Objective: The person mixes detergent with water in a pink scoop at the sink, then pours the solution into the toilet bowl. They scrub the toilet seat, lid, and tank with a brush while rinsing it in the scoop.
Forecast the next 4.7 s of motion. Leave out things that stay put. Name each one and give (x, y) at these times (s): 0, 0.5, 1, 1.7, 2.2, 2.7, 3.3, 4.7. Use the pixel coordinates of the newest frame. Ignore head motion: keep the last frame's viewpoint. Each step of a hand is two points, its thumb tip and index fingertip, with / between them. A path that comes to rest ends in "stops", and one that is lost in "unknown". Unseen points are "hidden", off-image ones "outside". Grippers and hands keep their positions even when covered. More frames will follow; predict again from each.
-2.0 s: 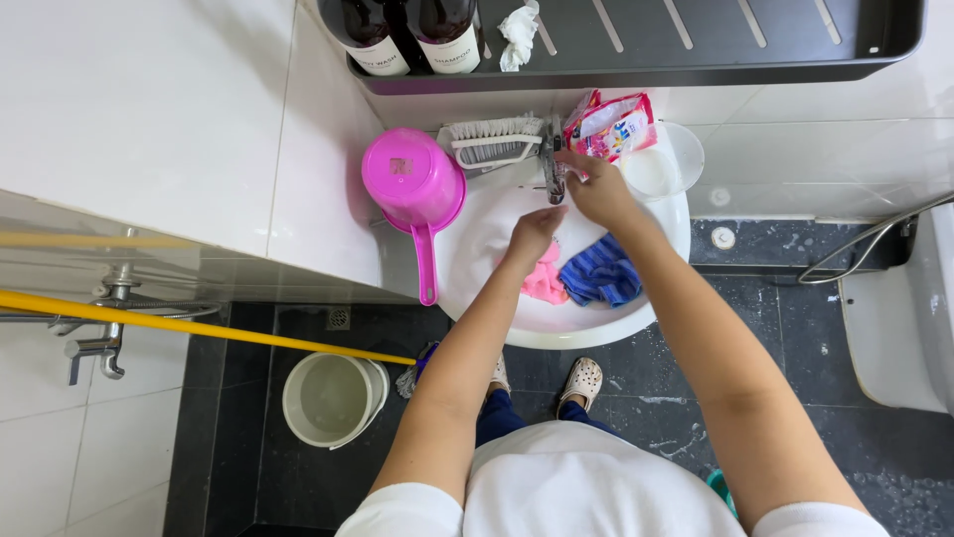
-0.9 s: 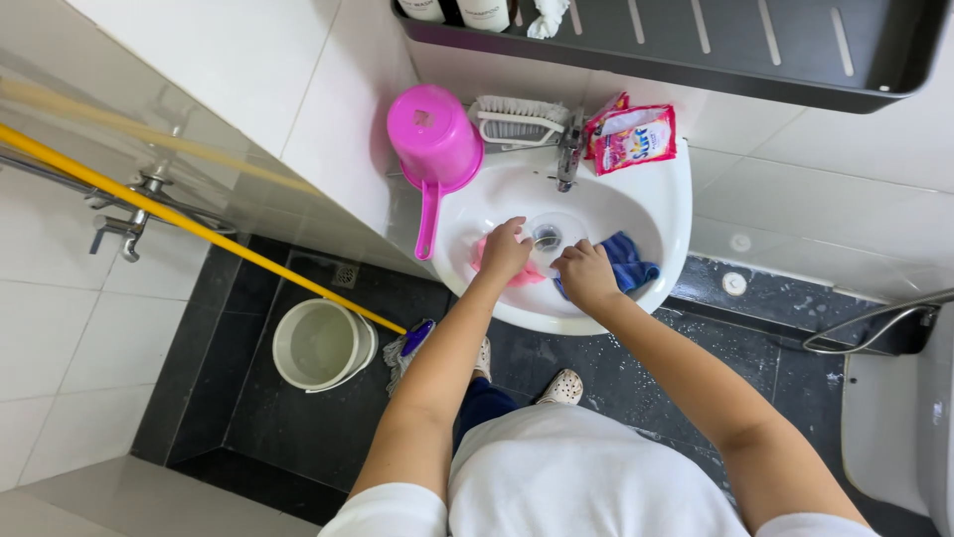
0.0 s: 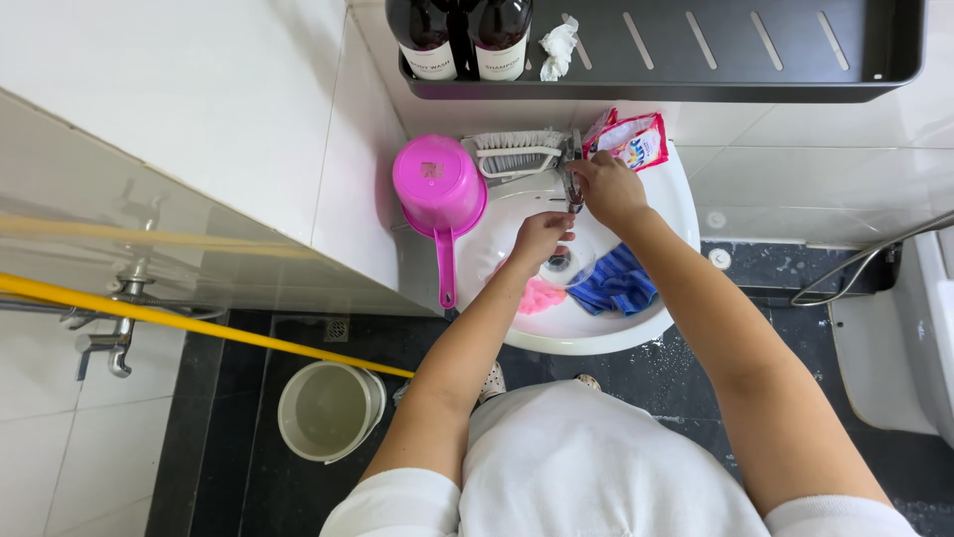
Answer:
pink plastic scoop: (440, 186) (440, 186) (389, 137) (495, 216) (555, 220) (553, 230) stops
clear plastic container: (563, 258) (563, 258) (563, 258) (597, 224) (660, 241) (590, 250) (420, 177) (622, 199)
pink Surf detergent sachet: (634, 143) (634, 143) (634, 143) (634, 143) (634, 143) (634, 143) (634, 143) (611, 141)
chrome faucet lever: (575, 151) (586, 151) (557, 131) (557, 131) (557, 131) (557, 131) (564, 158) (563, 125)
left hand: (569, 221)/(575, 215) (564, 229)/(566, 225) (416, 212)/(407, 194) (491, 266)/(483, 250) (528, 247)/(522, 251) (576, 271)/(560, 257) (449, 204)/(431, 193) (609, 243)/(600, 232)
right hand: (579, 175)/(569, 168) (596, 185)/(585, 168) (471, 224)/(465, 219) (601, 241)/(600, 237) (657, 272)/(650, 256) (604, 274)/(589, 262) (560, 181)/(557, 169) (635, 152)/(647, 131)

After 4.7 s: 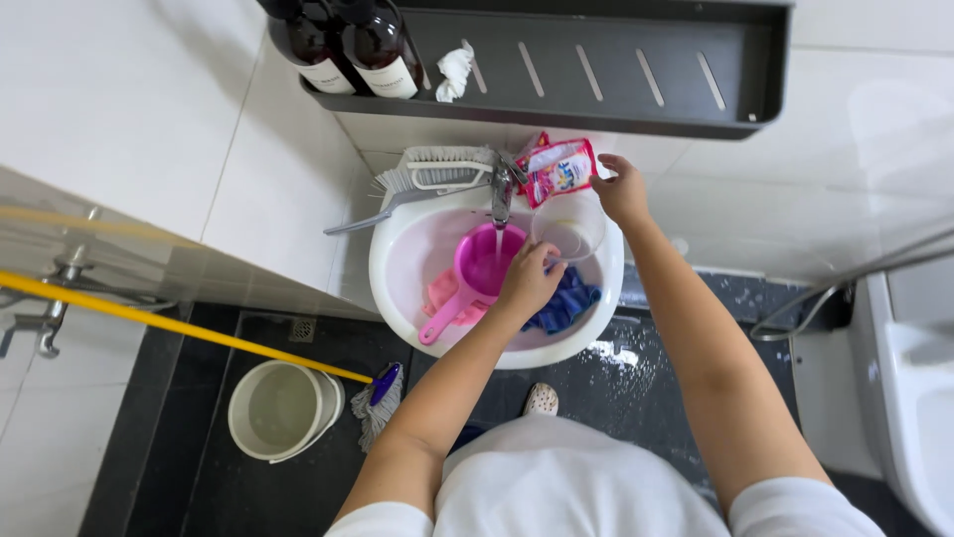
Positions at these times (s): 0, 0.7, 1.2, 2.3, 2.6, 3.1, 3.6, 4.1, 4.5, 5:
clear plastic container: (568, 227) (592, 180) (599, 196) stops
pink Surf detergent sachet: (562, 170) (611, 146) (634, 127) (599, 156) (605, 136) (590, 207) stops
pink Surf detergent sachet: (531, 154) (531, 154) (551, 137) (564, 159) (545, 195) (535, 227) (518, 248) (519, 252) stops
left hand: (564, 265)/(555, 255) (568, 210)/(572, 190) (539, 156)/(535, 157) (533, 172)/(539, 163) (516, 198)/(522, 187) (512, 234)/(489, 203) (506, 251)/(512, 242) (507, 253)/(505, 247) (507, 250)/(509, 255) (509, 266)/(506, 261)
right hand: (591, 178)/(601, 157) (621, 180)/(616, 168) (623, 175)/(624, 164) (604, 161)/(607, 156) (611, 158)/(637, 124) (526, 249)/(527, 242) (518, 258)/(516, 252) (523, 262)/(521, 255) (520, 269)/(522, 263) (527, 258)/(520, 258)

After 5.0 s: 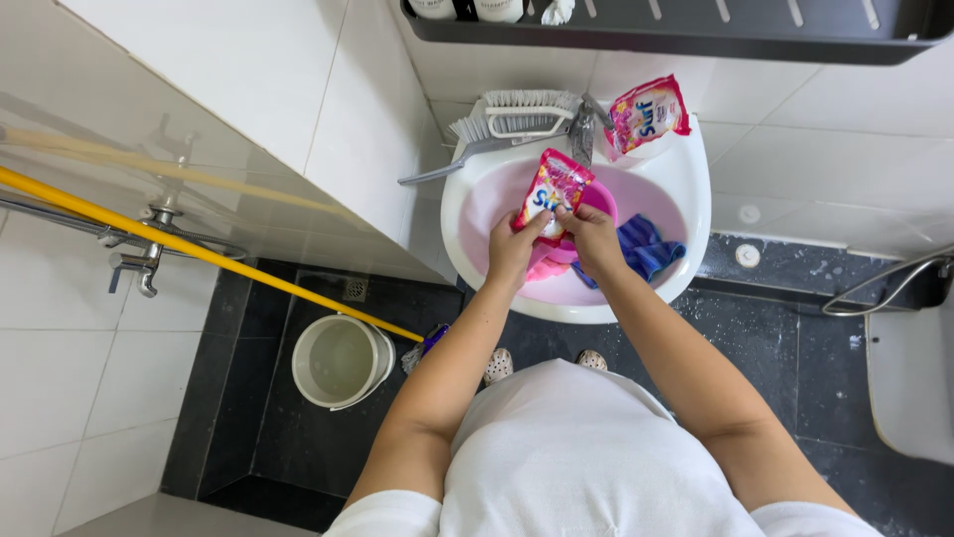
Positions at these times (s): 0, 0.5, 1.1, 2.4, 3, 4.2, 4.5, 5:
pink plastic scoop: (575, 218) (575, 218) (575, 218) (575, 218) (575, 218) (575, 218) (575, 218) (587, 196)
pink Surf detergent sachet: (555, 192) (554, 197) (543, 175) (547, 196) (553, 207) (598, 212) (663, 150) (615, 123)
left hand: (545, 213)/(541, 211) (539, 209)/(540, 209) (536, 188)/(530, 180) (543, 195)/(534, 187) (546, 202)/(538, 195) (570, 229)/(571, 221) (614, 195)/(613, 180) (544, 213)/(539, 208)
right hand: (562, 207)/(554, 207) (562, 202)/(554, 202) (600, 202)/(595, 196) (578, 205)/(588, 176) (577, 212)/(584, 202) (622, 188)/(618, 193) (703, 134)/(688, 132) (642, 157)/(647, 148)

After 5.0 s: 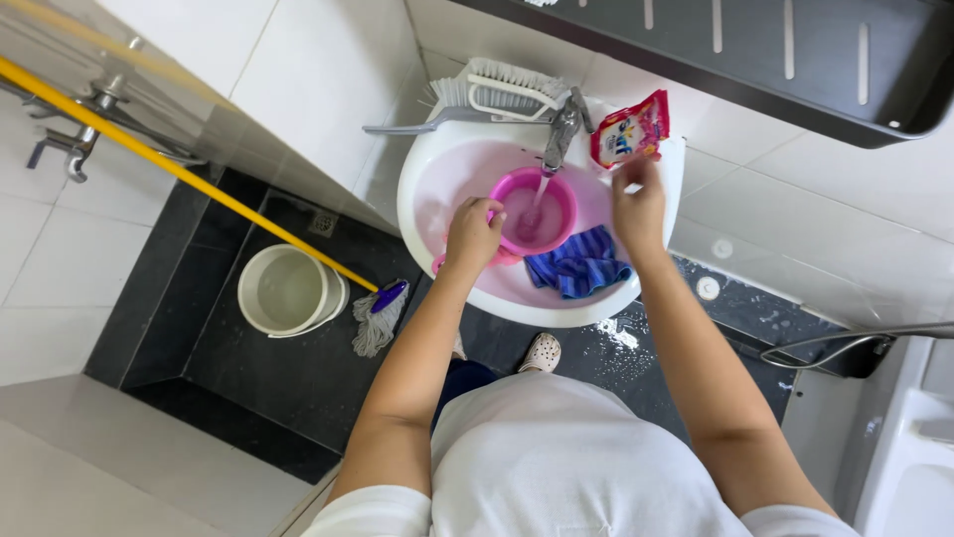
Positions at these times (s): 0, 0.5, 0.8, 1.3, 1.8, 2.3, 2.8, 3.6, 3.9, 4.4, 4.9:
pink plastic scoop: (532, 212) (515, 211) (507, 213) (507, 210) (502, 202) (508, 212) (498, 203) (508, 197) stops
left hand: (503, 213)/(500, 207) (485, 214)/(485, 210) (500, 219)/(508, 215) (514, 241)/(515, 239) (517, 237)/(518, 236) (505, 232)/(507, 232) (474, 185)/(484, 181) (490, 178)/(498, 173) (526, 170)/(530, 167) (493, 191)/(496, 183) (476, 182)/(480, 164)
right hand: (615, 175)/(622, 166) (535, 214)/(532, 202) (552, 224)/(558, 212) (542, 227)/(548, 217) (541, 222)/(549, 205) (541, 222)/(538, 210) (494, 210)/(495, 207) (508, 173)/(499, 174) (532, 177)/(523, 176) (503, 179)/(502, 174) (496, 208)/(498, 190)

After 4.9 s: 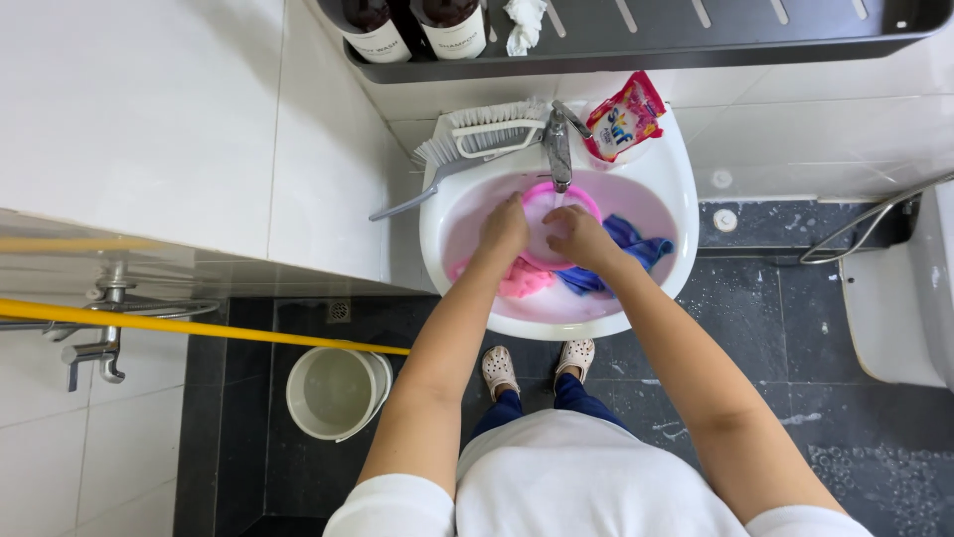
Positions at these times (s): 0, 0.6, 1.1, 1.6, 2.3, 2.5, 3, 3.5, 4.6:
pink plastic scoop: (556, 227) (544, 233) (543, 230) (560, 274) stops
left hand: (518, 216)/(516, 196) (554, 240)/(555, 237) (542, 260)/(541, 257) (553, 214)/(559, 213) (566, 209)/(572, 203) (570, 225)/(579, 219) (542, 227)/(543, 218) (572, 195)/(580, 197) (554, 208)/(559, 193)
right hand: (551, 242)/(548, 222) (589, 233)/(591, 224) (587, 230)/(589, 220) (557, 223)/(552, 212) (571, 236)/(561, 238) (574, 226)/(558, 224) (571, 194)/(565, 196) (586, 222)/(590, 213) (571, 212)/(578, 215)

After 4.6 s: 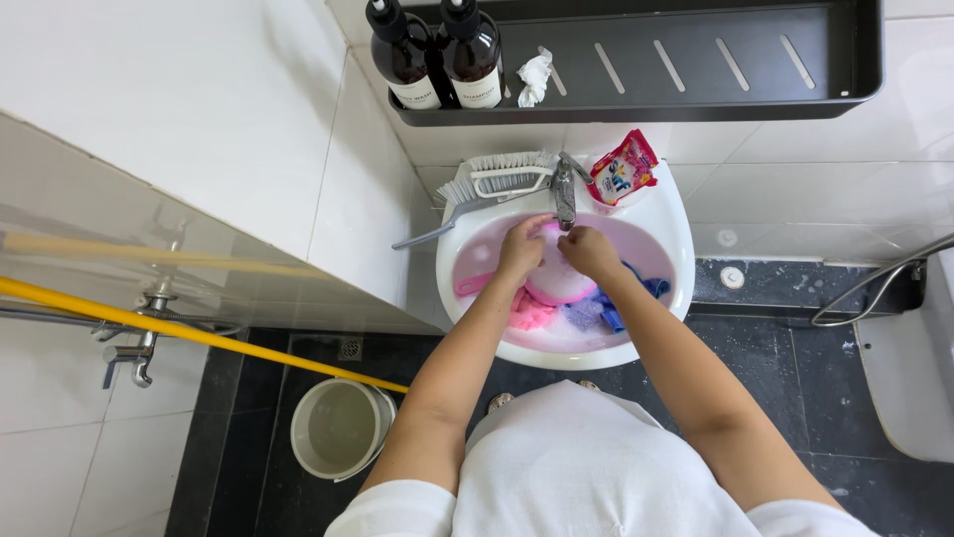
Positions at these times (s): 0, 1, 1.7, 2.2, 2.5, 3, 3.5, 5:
pink plastic scoop: (558, 265) (558, 265) (558, 265) (558, 265) (508, 284) (467, 320) (382, 389) outside
white scrub brush: (510, 175) (517, 194) (530, 230) (502, 247) (493, 248) (478, 278) (489, 285) outside
chrome faucet lever: (575, 169) (568, 160) (521, 151) stops
left hand: (545, 234)/(549, 221) (518, 203)/(518, 196) (553, 241)/(553, 241) (497, 226)/(502, 213) (490, 233)/(493, 217) (491, 260)/(500, 243) (516, 256)/(522, 246) outside
right hand: (561, 240)/(568, 244) (587, 193)/(583, 168) (566, 271)/(572, 256) (510, 273)/(502, 272) (491, 267)/(479, 265) (501, 288)/(485, 288) (491, 332)/(504, 325) outside

